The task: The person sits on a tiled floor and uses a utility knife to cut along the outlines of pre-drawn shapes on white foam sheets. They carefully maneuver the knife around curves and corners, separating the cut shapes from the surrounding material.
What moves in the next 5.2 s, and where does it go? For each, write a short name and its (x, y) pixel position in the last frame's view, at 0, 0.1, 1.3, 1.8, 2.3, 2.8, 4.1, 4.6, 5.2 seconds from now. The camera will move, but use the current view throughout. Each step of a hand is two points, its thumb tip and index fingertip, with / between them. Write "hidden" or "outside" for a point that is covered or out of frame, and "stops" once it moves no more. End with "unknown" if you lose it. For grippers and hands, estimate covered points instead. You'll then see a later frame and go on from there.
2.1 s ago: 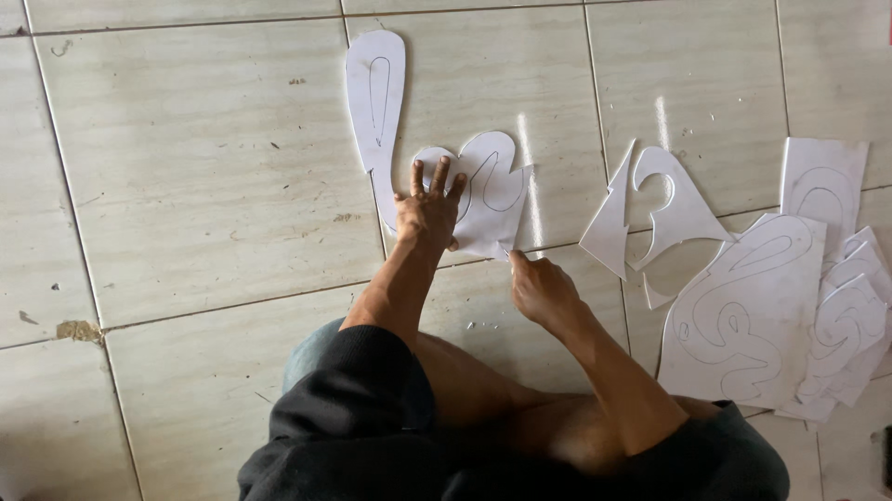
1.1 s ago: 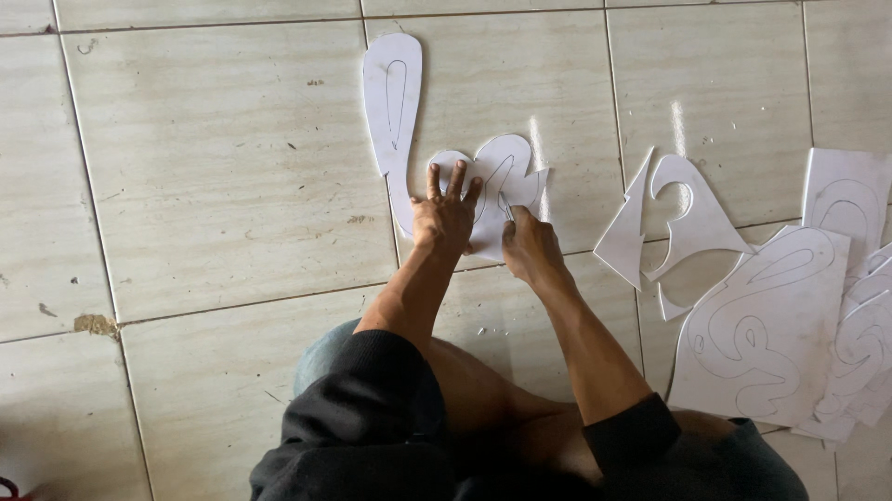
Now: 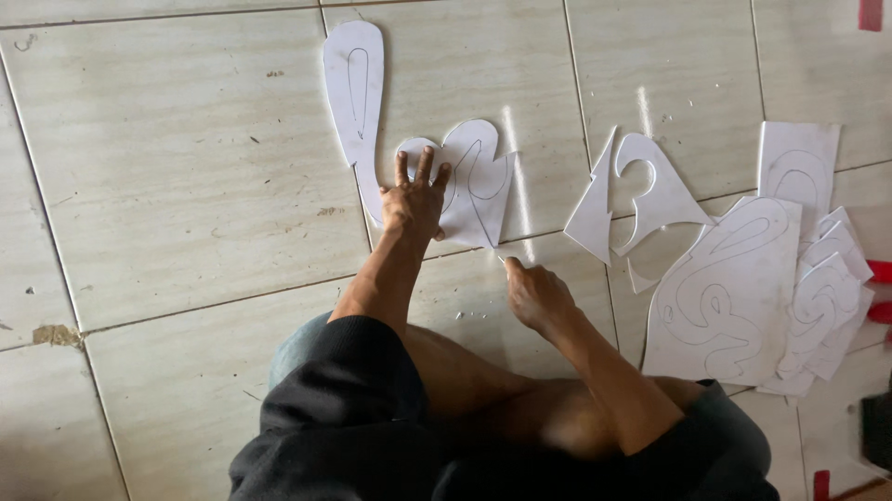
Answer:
white curved foam shape: (414, 163) (415, 161) (418, 157) (426, 168) (420, 162) (422, 160) (414, 205) (473, 175) (489, 160)
utility knife: (503, 259) (525, 283) (597, 250) (591, 222) (489, 207) (486, 211) (506, 229) (602, 204) (657, 190)
pointed white foam offcut: hidden hidden hidden hidden hidden hidden hidden (536, 194) (556, 174)
left hand: (436, 240)/(445, 170) (439, 242)/(445, 171) (440, 235)/(443, 161) (449, 243)/(458, 178) (444, 240)/(454, 175) (442, 238)/(453, 173) (442, 197)/(423, 151) (472, 147)/(472, 132) (517, 122)/(511, 125)
right hand: (521, 283)/(513, 280) (540, 302)/(533, 301) (596, 283)/(598, 233) (594, 249)/(573, 239) (495, 222)/(490, 206) (495, 241)/(487, 218) (499, 257)/(514, 234) (562, 199)/(570, 208) (617, 175)/(620, 197)

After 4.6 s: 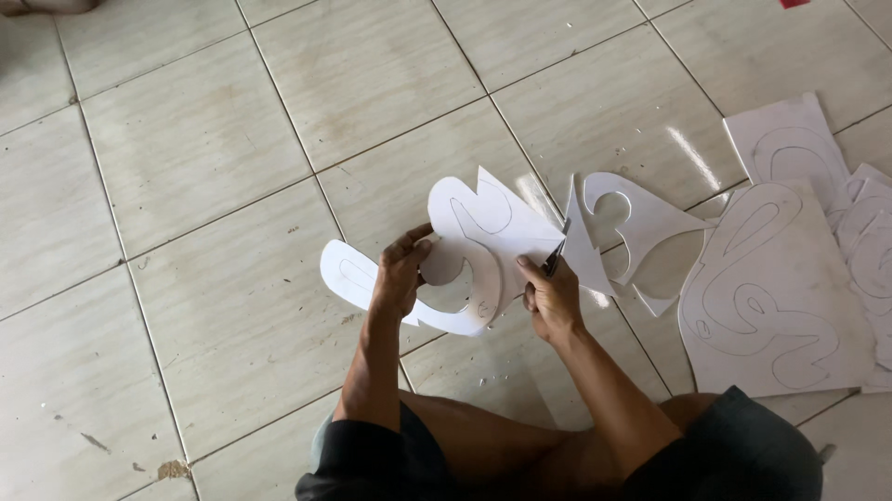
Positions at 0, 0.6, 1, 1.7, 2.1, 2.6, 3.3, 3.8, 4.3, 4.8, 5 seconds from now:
white curved foam shape: (439, 262) (429, 251) (423, 241) (412, 295) (409, 301) stops
utility knife: (556, 252) (578, 230) (558, 235) (593, 227) (493, 266) (478, 251) (471, 251) (475, 250) (474, 252) stops
pointed white foam offcut: (519, 256) (521, 236) (506, 245) (610, 230) stops
left hand: (429, 241)/(431, 229) (434, 219)/(438, 220) (428, 215)/(428, 214) (423, 270)/(414, 258) (462, 325)/(455, 266) (472, 299)/(451, 254) (467, 298)/(458, 256) stops
right hand: (519, 258)/(532, 263) (538, 229)/(552, 244) (526, 237)/(533, 253) (589, 230)/(585, 221) (493, 276)/(488, 265) (481, 263)/(473, 245) (486, 268)/(473, 254) (494, 268)/(483, 261) (491, 272)/(482, 266) stops

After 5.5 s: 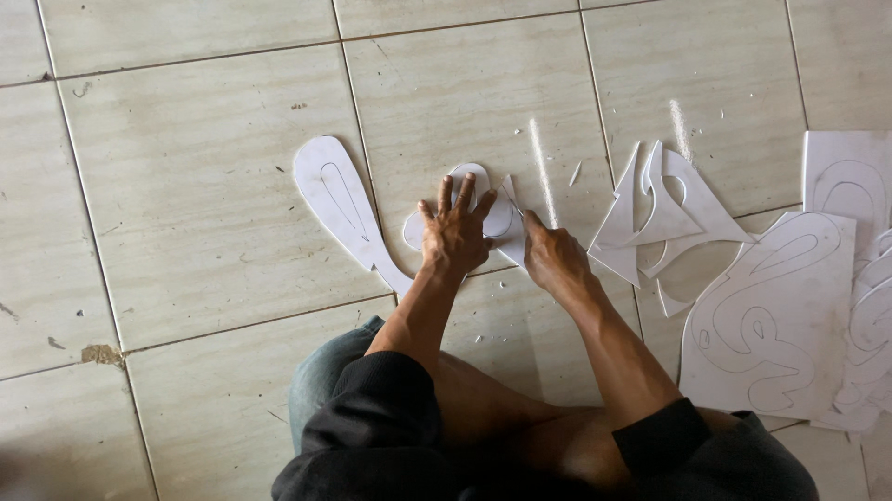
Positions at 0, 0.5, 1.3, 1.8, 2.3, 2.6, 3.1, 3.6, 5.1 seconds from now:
white curved foam shape: (421, 230) (422, 231) (426, 234) (440, 249) (445, 252) (447, 258) (455, 266) (471, 277) (471, 275)
utility knife: (520, 212) (521, 219) (524, 223) (533, 217) (533, 216) (534, 222) (536, 227) (537, 231) (562, 221)
left hand: (490, 245)/(493, 194) (492, 245)/(493, 195) (499, 245)/(495, 197) (511, 242)/(496, 193) (509, 238)/(507, 191) (511, 238)/(506, 192) (514, 239)/(502, 192) (512, 241)/(493, 199) (483, 224)/(496, 220)
right hand: (532, 239)/(523, 223) (528, 243)/(522, 226) (526, 249)/(525, 233) (539, 244)/(534, 226) (541, 240)/(535, 223) (539, 246)/(535, 227) (542, 249)/(538, 230) (538, 253)/(535, 236) (562, 238)/(562, 218)

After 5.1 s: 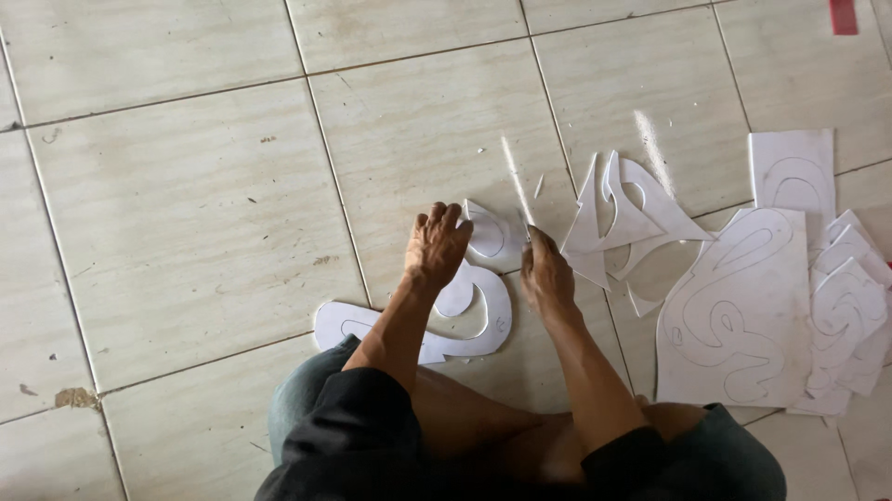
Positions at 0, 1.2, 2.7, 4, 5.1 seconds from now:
white curved foam shape: (446, 289) (389, 260) (397, 269) (399, 270) (431, 288)
utility knife: (528, 231) (474, 220) (492, 243) (489, 230) (498, 236)
left hand: (454, 239)/(466, 234) (448, 268)/(451, 227) (452, 264)/(450, 228) (461, 264)/(452, 225) (469, 253)/(462, 221)
right hand: (529, 247)/(528, 228) (483, 242)/(478, 226) (496, 259)/(491, 245) (499, 256)/(493, 244) (512, 265)/(503, 247)

